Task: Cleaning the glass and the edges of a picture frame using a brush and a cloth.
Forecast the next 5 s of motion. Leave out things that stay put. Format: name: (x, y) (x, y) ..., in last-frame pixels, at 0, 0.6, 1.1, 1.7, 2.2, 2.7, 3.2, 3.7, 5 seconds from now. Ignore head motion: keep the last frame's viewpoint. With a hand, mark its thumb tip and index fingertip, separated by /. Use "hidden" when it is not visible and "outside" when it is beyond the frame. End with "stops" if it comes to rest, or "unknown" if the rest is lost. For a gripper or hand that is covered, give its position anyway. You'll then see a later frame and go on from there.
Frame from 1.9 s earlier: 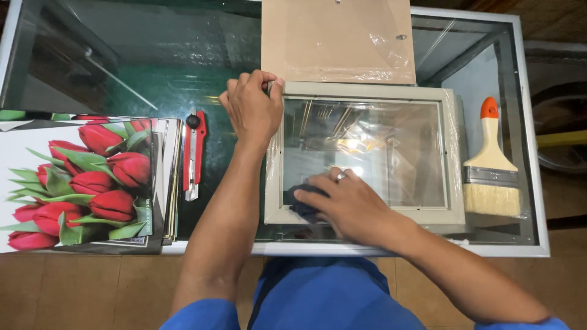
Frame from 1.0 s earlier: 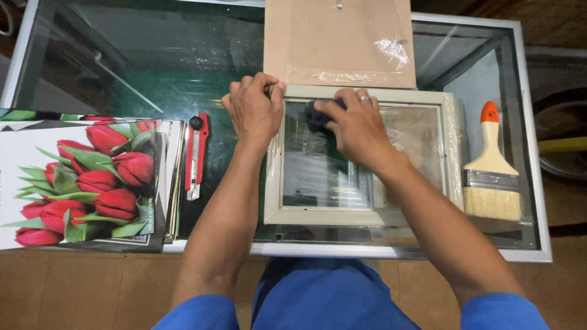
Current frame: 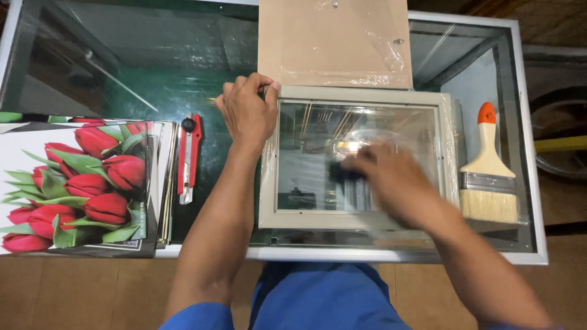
dark navy cloth: (347, 171) (369, 141) (399, 183) (390, 187) (400, 158) (342, 160) (298, 172) (341, 130) (375, 132)
right hand: (368, 174)/(345, 168) (392, 150)/(372, 135) (427, 189)/(394, 174) (408, 199)/(379, 184) (404, 176)/(395, 146) (343, 174)/(349, 146) (298, 189)/(299, 156) (336, 138)/(348, 123) (353, 164)/(355, 140)

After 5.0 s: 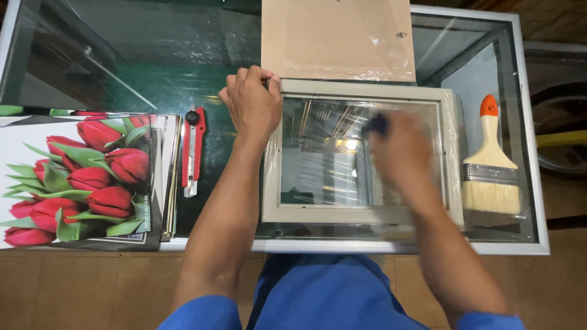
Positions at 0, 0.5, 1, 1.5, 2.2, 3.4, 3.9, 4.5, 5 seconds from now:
dark navy cloth: (376, 127) (404, 143) (349, 157) (295, 123) (400, 146) (412, 151) (337, 144) (301, 128) (323, 133)
right hand: (354, 159)/(356, 135) (395, 151)/(405, 131) (353, 170)/(355, 144) (304, 135)/(302, 110) (397, 161)/(397, 136) (401, 160)/(409, 138) (344, 158)/(344, 133) (311, 140)/(311, 114) (328, 148)/(333, 127)

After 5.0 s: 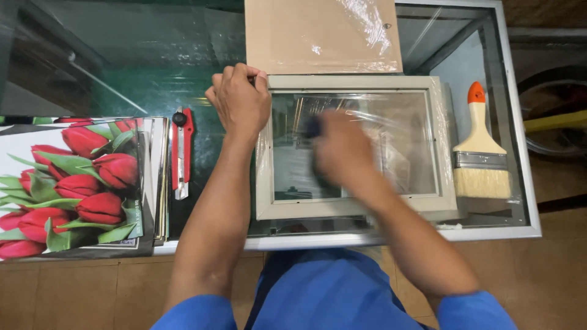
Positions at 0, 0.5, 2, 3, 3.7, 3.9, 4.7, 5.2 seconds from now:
dark navy cloth: (314, 127) (402, 116) (282, 127) (294, 163) (383, 130) (303, 162) (410, 124) (324, 134)
right hand: (319, 142)/(323, 121) (396, 125)/(398, 109) (292, 138)/(295, 114) (303, 180)/(299, 147) (374, 144)/(386, 122) (313, 180)/(308, 147) (410, 134)/(414, 111) (328, 152)/(334, 126)

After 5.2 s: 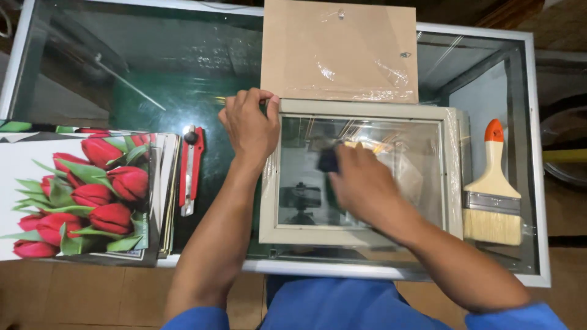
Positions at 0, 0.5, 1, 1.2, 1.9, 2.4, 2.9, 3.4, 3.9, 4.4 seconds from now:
dark navy cloth: (330, 159) (360, 164) (368, 163) (369, 165) (347, 156) (325, 120) (436, 126) (298, 135) (435, 138) (301, 144)
left hand: (278, 101)/(270, 100) (299, 111)/(287, 97) (364, 175)/(353, 150) (371, 182)/(358, 148) (352, 154)/(351, 140) (328, 130)/(315, 115) (430, 135)/(424, 120) (302, 142)/(286, 131) (431, 146)/(421, 132) (301, 151)/(285, 140)
right hand: (332, 178)/(340, 151) (352, 177)/(351, 147) (367, 175)/(371, 141) (369, 180)/(375, 146) (366, 166)/(380, 140) (445, 126)/(447, 111) (444, 122)/(445, 106) stops

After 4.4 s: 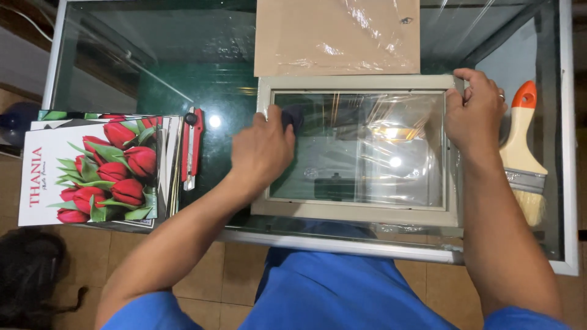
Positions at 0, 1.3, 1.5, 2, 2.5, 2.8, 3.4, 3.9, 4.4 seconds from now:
dark navy cloth: (290, 120) (396, 125) (436, 129) (288, 141) (432, 145) (314, 167) (417, 190) (309, 114) (385, 97)
left hand: (290, 127)/(274, 116) (383, 141)/(381, 128) (429, 137)/(417, 126) (287, 149)/(269, 138) (422, 156)/(412, 138) (304, 170)/(315, 148) (424, 172)/(427, 170) (299, 124)/(297, 108) (377, 103)/(369, 92)

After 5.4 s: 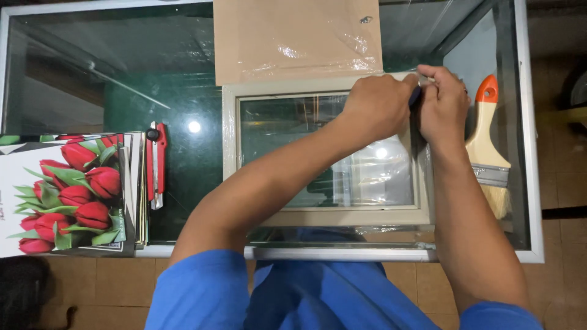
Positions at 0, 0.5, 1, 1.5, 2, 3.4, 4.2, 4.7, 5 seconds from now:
dark navy cloth: (414, 95) (410, 113) (410, 189) (297, 191) (340, 168) (323, 118) (398, 93) (406, 110) (273, 127)
left hand: (401, 105)/(403, 84) (402, 125)/(401, 106) (394, 195)/(401, 176) (287, 201)/(297, 181) (334, 180)/(329, 160) (312, 133)/(305, 117) (396, 97)/(374, 91) (223, 83)/(218, 84) (227, 93)/(222, 95)
right hand: (430, 83)/(419, 71) (412, 90)/(419, 77) (413, 90)/(420, 75) (413, 91)/(420, 77) (412, 89)/(419, 76) (411, 94)/(415, 76) (416, 90)/(407, 70) (399, 109)/(409, 89) (276, 140)/(281, 117)

